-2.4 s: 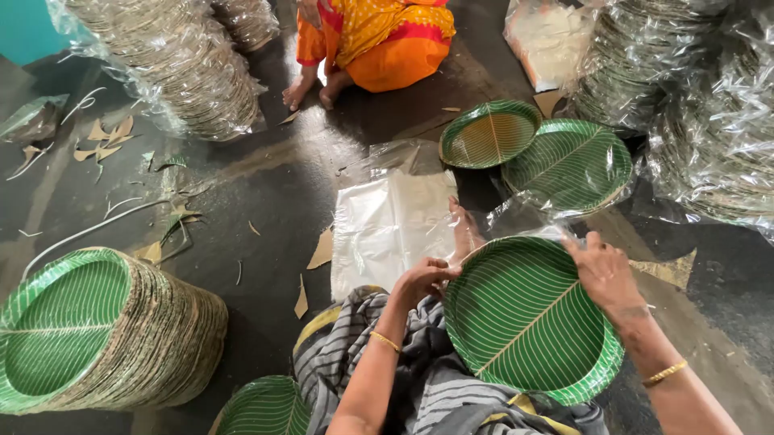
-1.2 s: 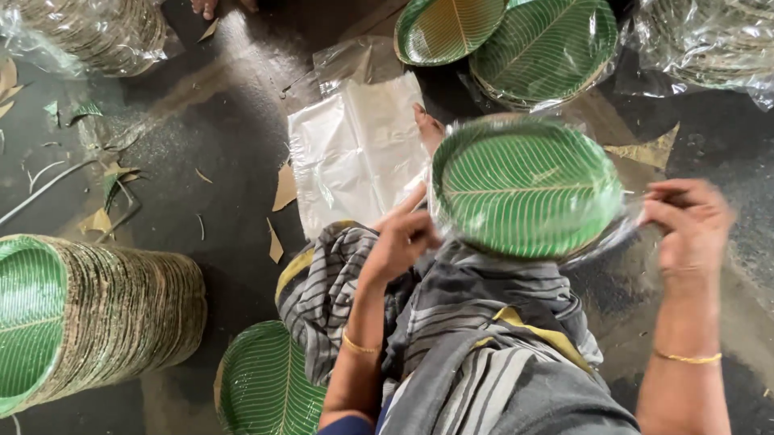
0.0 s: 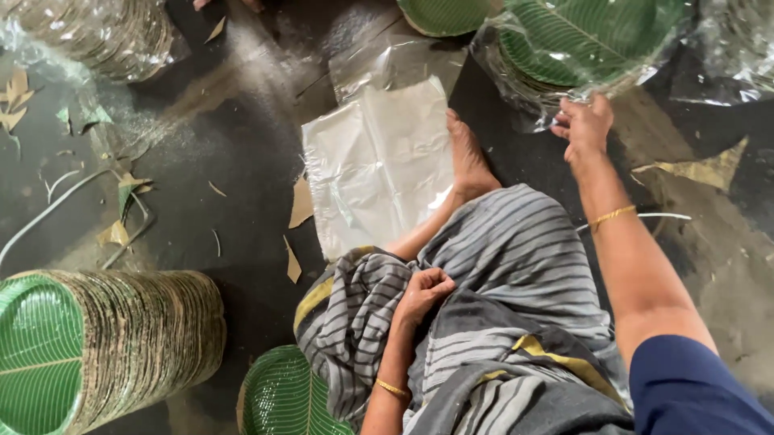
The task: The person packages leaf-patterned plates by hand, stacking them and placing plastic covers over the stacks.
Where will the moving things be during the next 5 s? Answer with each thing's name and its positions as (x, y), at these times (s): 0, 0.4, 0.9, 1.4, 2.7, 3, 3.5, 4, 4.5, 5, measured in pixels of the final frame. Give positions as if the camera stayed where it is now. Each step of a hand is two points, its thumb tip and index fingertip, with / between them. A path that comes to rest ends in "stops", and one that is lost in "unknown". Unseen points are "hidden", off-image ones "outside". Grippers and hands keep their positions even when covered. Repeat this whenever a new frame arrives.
stack of green leaf-patterned plates: (587, 34) (536, 70) stops
clear plastic bag: (574, 46) (530, 86) stops
green leaf-patterned plate: (290, 396) (290, 396) (290, 396) (290, 396) (290, 396) (290, 396) (312, 360) (302, 363) (309, 363) (239, 406)
stack of green leaf-patterned plates: hidden hidden hidden hidden (352, 280) (376, 285) (407, 231) (418, 213) (458, 190) (462, 197)
left hand: (453, 283)/(450, 288) (431, 282)/(434, 281) (134, 313)/(111, 315) (107, 314)/(105, 317) (394, 299)/(380, 276) (390, 323)/(388, 317) (366, 377)/(363, 372) (365, 383)/(362, 378) (357, 350)/(358, 348) (268, 402)/(268, 400)
right hand: (560, 98)/(570, 92) (472, 189)/(470, 176) (500, 180)/(498, 172) (471, 214)/(469, 201) (416, 291)/(400, 240) unknown

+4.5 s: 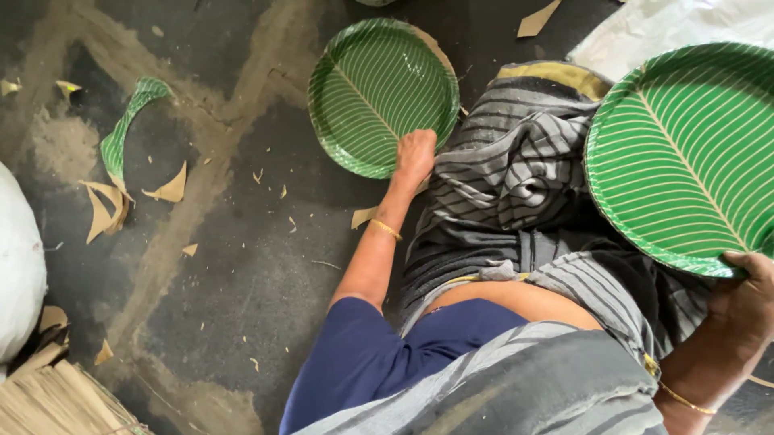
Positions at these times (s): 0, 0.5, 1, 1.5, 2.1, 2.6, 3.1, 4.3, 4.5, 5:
green leaf-patterned plate: (383, 98) (375, 58) (660, 138) (476, 48) (390, 75) stops
stack of green leaf-patterned plates: (692, 157) (675, 163) outside (704, 160) (669, 167) (645, 162) (675, 168) (657, 167) (647, 234) outside
small bunch of green leaf-patterned plates: hidden hidden hidden hidden hidden hidden outside outside outside (675, 198)
left hand: (426, 141)/(427, 140) (408, 92)/(409, 90) (685, 236)/(702, 228) (445, 89)/(461, 53) (554, 128)/(558, 91) (531, 121)/(532, 117) outside (465, 35)/(470, 12) (577, 165)/(602, 150) (600, 116)/(654, 99)
right hand: (734, 261)/(733, 249) (745, 277)/(741, 266) (707, 254)/(744, 204) (720, 240)/outside (718, 235)/outside (688, 225)/(709, 208) (702, 235)/(699, 225) (708, 234)/(696, 222) (742, 245)/(714, 222) (724, 272)/(691, 258)

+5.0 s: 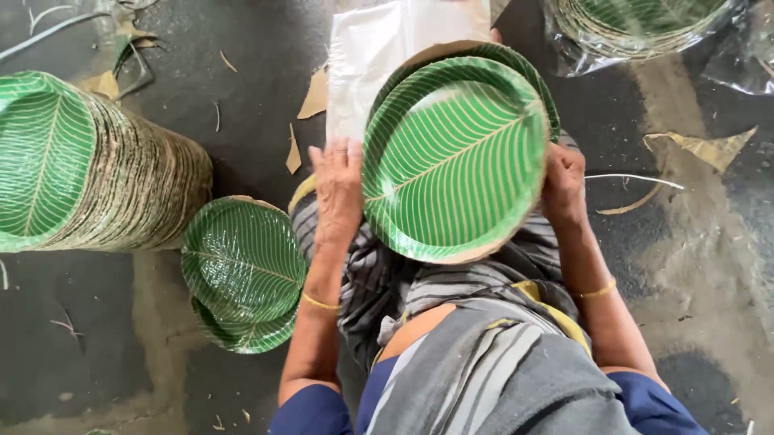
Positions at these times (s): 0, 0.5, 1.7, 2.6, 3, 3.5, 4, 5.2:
stack of green leaf-patterned plates: (490, 85) (448, 134) (430, 147) (431, 150) (431, 149) (432, 151) (433, 152) (425, 159)
small bunch of green leaf-patterned plates: (455, 160) (405, 179) (393, 189) (391, 186) (391, 184) (395, 185) (396, 186) (385, 170)
left hand: (351, 174)/(361, 142) (432, 206)/(439, 184) (419, 226)/(419, 204) (419, 229)/(417, 206) (425, 229)/(422, 208) (425, 230)/(426, 212) (428, 231)/(430, 216) (416, 240)/(385, 182)
right hand: (549, 158)/(529, 168) (453, 200)/(450, 169) (423, 251)/(442, 198) (433, 242)/(439, 203) (431, 238)/(443, 212) (432, 240)/(442, 209) (439, 245)/(441, 212) (438, 228)/(447, 215)

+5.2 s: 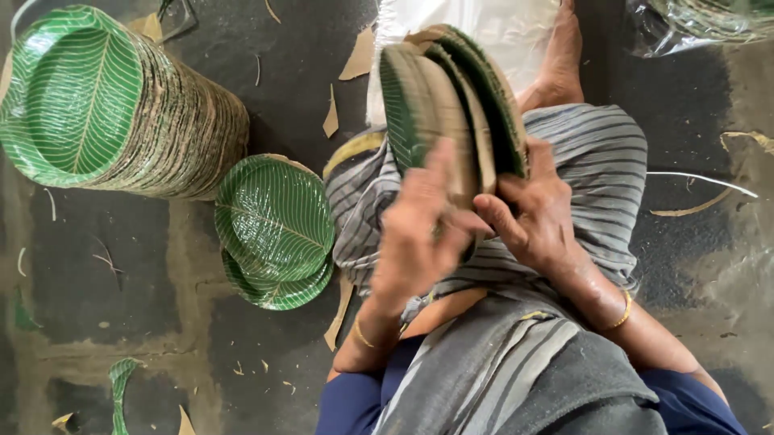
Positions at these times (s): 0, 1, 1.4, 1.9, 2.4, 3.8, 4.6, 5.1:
stack of green leaf-patterned plates: (478, 121) (667, 117) (633, 125) (653, 127) (672, 130) (655, 132) (675, 93) (650, 91)
left hand: (458, 207)/(434, 142) (534, 104)/(516, 66) (517, 124)/(506, 111) (550, 129)/(526, 109) (588, 100)/(577, 94) (567, 100)/(566, 79) (501, 77)/(498, 68) (509, 85)/(504, 70)
right hand: (481, 198)/(492, 186) (686, 158)/(715, 122) (654, 177)/(670, 158) (555, 147)/(620, 97) (567, 164)/(614, 100) (541, 197)/(544, 139) (549, 155)/(588, 98) (543, 154)/(582, 99)

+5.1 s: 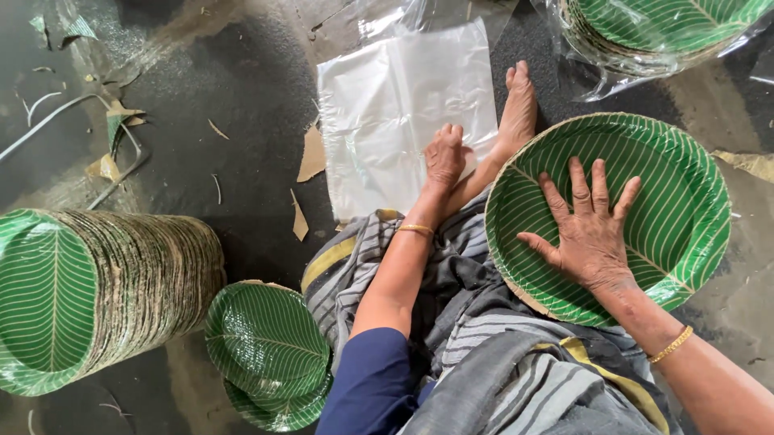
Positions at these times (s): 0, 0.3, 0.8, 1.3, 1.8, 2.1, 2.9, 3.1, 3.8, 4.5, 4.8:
stack of green leaf-patterned plates: (607, 219) (605, 240) (585, 264) (623, 343) outside outside stops
clear plastic bag: (408, 117) (408, 116) (407, 120) (395, 87) (469, 177) (526, 229) (538, 232) (534, 228) (628, 202) (625, 201) (627, 208)
clear plastic bag: hidden hidden hidden hidden (497, 286) (578, 338) (598, 358) (577, 330) (307, 136) (493, 233) (493, 233)
left hand: (468, 149)/(459, 138) (455, 137)/(450, 131) (471, 152)/(464, 138) (390, 110)/(393, 117) (510, 202)/(509, 207) (558, 251)/(557, 253) (582, 266)/(560, 239) (552, 247)/(545, 236) (367, 140)/(374, 142) (600, 247)/(592, 244) (572, 222)/(575, 230)
right hand: (520, 238)/(542, 176) (520, 239)/(541, 177) (521, 241)/(543, 179) (519, 242)/(542, 179) (552, 204)/(546, 182) (602, 209)/(595, 231) (579, 230)/(584, 229) (565, 230)/(567, 240) (622, 222)/(621, 218) (624, 237)/(614, 245) (634, 228)/(632, 233)

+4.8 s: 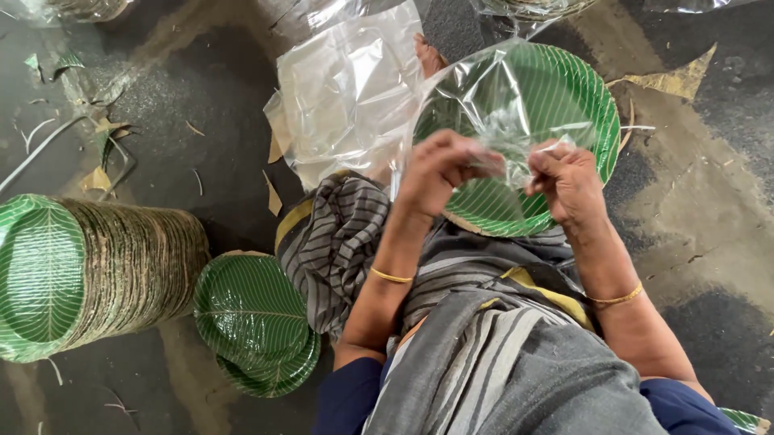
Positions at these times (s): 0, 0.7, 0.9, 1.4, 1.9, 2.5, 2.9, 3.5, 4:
stack of green leaf-patterned plates: (518, 139) (518, 139) (518, 139) (518, 139) (518, 139) (504, 148) (485, 163) (529, 171) hidden
clear plastic bag: (496, 121) (444, 154) (448, 165) (513, 19) (509, 13) (500, 71) (493, 71) (525, 156) (508, 118)
left hand: (459, 142)/(464, 149) (452, 175)/(454, 138) (359, 168)/(375, 143) (336, 113)/(342, 63) (391, 102)/(386, 60) (420, 132)/(423, 144) (419, 137)/(411, 145) (467, 263)/(463, 257) (394, 140)/(389, 144)
right hand: (535, 155)/(535, 160) (475, 172)/(490, 106) (503, 180)/(490, 194) (633, 39)/(624, 51) (573, 68)/(570, 59) (597, 93)/(582, 83) (576, 92)/(537, 55) (641, 155)/(646, 147) (665, 129)/(667, 117)

